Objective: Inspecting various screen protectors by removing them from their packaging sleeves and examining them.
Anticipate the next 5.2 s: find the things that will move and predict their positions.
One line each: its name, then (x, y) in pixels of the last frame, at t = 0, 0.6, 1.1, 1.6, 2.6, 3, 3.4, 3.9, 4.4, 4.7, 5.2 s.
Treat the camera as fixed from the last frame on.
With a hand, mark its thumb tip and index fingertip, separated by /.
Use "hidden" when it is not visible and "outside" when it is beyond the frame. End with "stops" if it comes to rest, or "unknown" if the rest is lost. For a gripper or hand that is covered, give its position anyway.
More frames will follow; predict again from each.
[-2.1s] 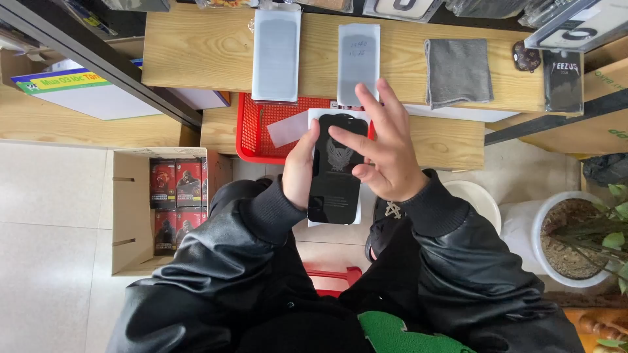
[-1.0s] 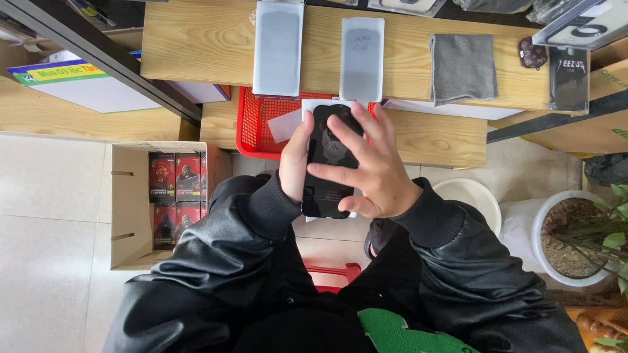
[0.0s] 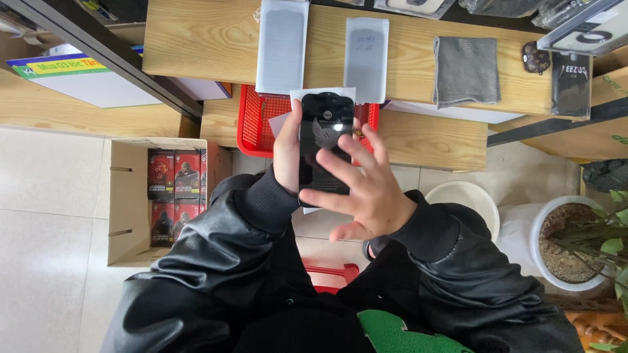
black screen protector with eagle print: (326, 149) (339, 172) (345, 175) (342, 164) (317, 143) (294, 126) (296, 123) (295, 125) (293, 125) (304, 126) (314, 127)
plain white packaging sleeve: (326, 149) (338, 168) (343, 171) (340, 161) (316, 139) (295, 125) (293, 123) (292, 125) (290, 125) (297, 127) (294, 129)
left hand: (292, 101)/(349, 115) (324, 119)/(367, 123) (333, 125)/(372, 125) (318, 117)/(364, 121) (284, 95)/(344, 96) (256, 89)/(315, 83) (245, 85)/(304, 76) (236, 79)/(307, 73) (240, 82)/(308, 76) (256, 83)/(300, 70) (283, 87)/(302, 72)
right hand: (334, 240)/(301, 197) (349, 191)/(322, 146) (370, 166)/(355, 111) (378, 154)/(365, 97) (359, 190)/(343, 126) (360, 218)/(333, 158) (346, 233)/(315, 180) (355, 220)/(326, 172) (360, 219)/(336, 168) (352, 226)/(325, 178) (349, 232)/(320, 188)

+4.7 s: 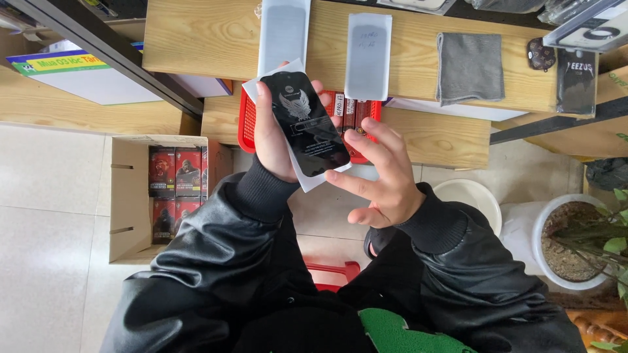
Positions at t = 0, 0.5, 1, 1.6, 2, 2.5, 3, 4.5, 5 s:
black screen protector with eagle print: (305, 125) (315, 125) (333, 143) (350, 165) (352, 163) (351, 156) (354, 154) (397, 154) (394, 157)
plain white packaging sleeve: (297, 126) (294, 127) (311, 140) (336, 144) (340, 146) (340, 138) (339, 136) (329, 128) (327, 128)
left hand: (256, 81)/(301, 68) (283, 84)/(303, 69) (323, 107)/(328, 81) (357, 150)/(367, 100) (374, 170)/(374, 106) (374, 170)/(366, 97) (374, 174)/(361, 94) (360, 136)/(348, 84) (353, 135)/(341, 87)
right hand: (353, 226)/(326, 177) (350, 232)/(321, 187) (355, 216)/(323, 176) (371, 187)/(349, 141) (380, 178)/(364, 126) (383, 173)/(367, 122) (383, 158)/(371, 106) (450, 120)/(373, 102) (446, 124)/(372, 100)

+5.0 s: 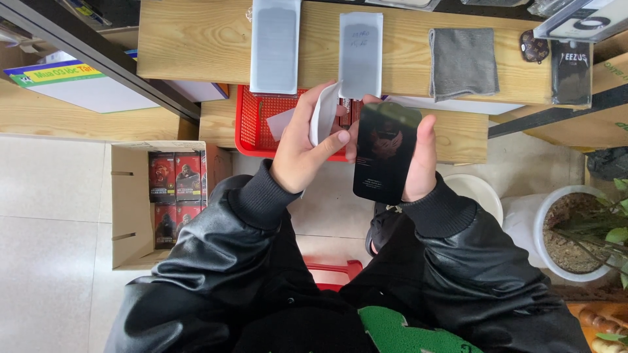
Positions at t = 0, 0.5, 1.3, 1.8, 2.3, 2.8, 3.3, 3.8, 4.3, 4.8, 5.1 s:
right hand: (436, 118)/(362, 97) (435, 114)/(365, 94) (432, 106)/(368, 87) (434, 110)/(370, 91) (438, 117)/(370, 93) (438, 119)/(370, 95) (436, 115)/(369, 95) (431, 109)/(367, 92) stops

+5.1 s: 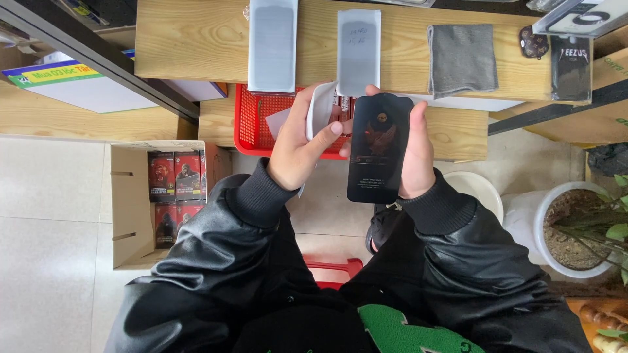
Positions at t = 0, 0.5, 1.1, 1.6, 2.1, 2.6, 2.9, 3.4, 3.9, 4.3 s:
black screen protector with eagle print: (379, 149) (378, 148) (379, 147) (382, 147) (394, 136) (418, 107) (406, 108) (394, 115) (344, 149) hidden
plain white packaging sleeve: (314, 126) (315, 127) (314, 129) (316, 133) (334, 131) (336, 127) (335, 129) (346, 135) (341, 154) (340, 156)
left hand: (338, 121)/(328, 83) (339, 124)/(331, 88) (325, 115)/(329, 86) (311, 107)/(330, 86) (329, 117)/(337, 123) (341, 125)/(346, 121) (341, 127)/(345, 122) (347, 135)/(353, 126) (350, 130)/(347, 125) (350, 129)/(345, 123)
right hand: (426, 104)/(366, 90) (432, 110)/(363, 85) (421, 121)/(377, 87) (428, 116)/(377, 85) (443, 116)/(413, 76) (495, 94)/(461, 79) (471, 88)/(455, 83) (437, 92)/(440, 86) (363, 130)/(365, 106) (355, 134)/(359, 110)

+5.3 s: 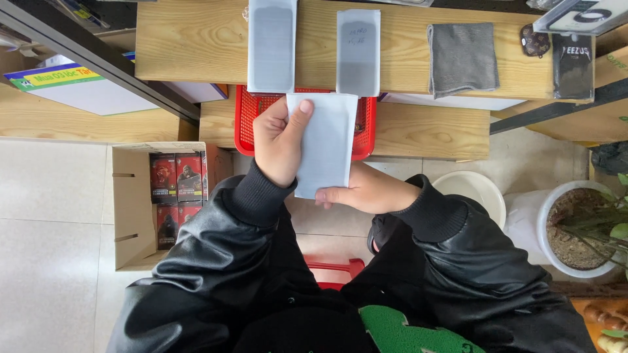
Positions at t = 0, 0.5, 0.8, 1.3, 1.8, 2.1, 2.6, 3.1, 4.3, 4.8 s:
plain white packaging sleeve: (324, 146) (331, 139) (349, 158) (337, 167) (338, 175) (331, 160) (298, 129) (323, 95) (272, 42) (271, 41)
left hand: (304, 100)/(310, 114) (312, 112)/(320, 128) (343, 130)/(340, 146) (344, 126)/(342, 137) (344, 131)/(334, 156) (311, 108)/(319, 140) (240, 85)/(264, 99) (317, 108)/(303, 84) (295, 53)/(265, 43) (300, 59)/(262, 34)
right hand: (315, 194)/(313, 197) (317, 180)/(317, 192) (373, 124)/(364, 149) (359, 131)/(364, 156) (352, 136)/(361, 155) (345, 138)/(355, 160) (330, 166)/(330, 184) (345, 138)/(345, 154) (367, 88)/(373, 94) (358, 81)/(381, 70)

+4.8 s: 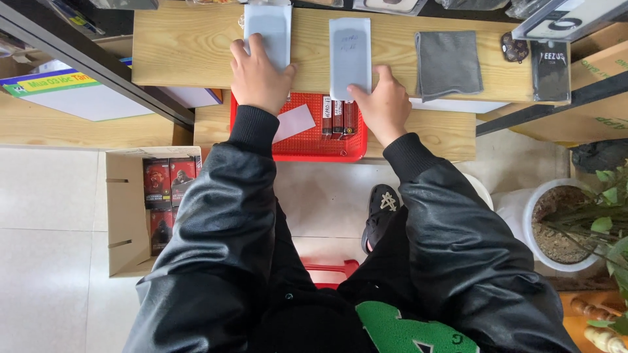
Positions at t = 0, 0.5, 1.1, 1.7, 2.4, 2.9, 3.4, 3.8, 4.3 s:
white packaging sleeve with handwriting: (350, 59) (354, 61) (354, 74) (324, 103) (355, 146) (338, 132) (342, 129) (341, 128) (339, 123)
black screen protector with round logo: hidden hidden hidden hidden hidden (335, 82) (338, 80) (340, 72) (313, 59)
left hand: (294, 65)/(257, 41) (297, 68)/(259, 41) (332, 95)/(320, 70) (287, 61)/(337, 62) (341, 117)/(378, 129) (351, 145)/(353, 113) (353, 138)/(358, 106) (342, 130)/(347, 105) (336, 106)/(343, 92)
right hand: (350, 86)/(372, 76) (374, 87)/(373, 84) (373, 99)/(371, 86) (347, 149)/(346, 130) (331, 191)/(332, 194) (327, 175)/(326, 173) (328, 167)/(323, 164) (334, 169)/(328, 165) (373, 115)/(366, 119)

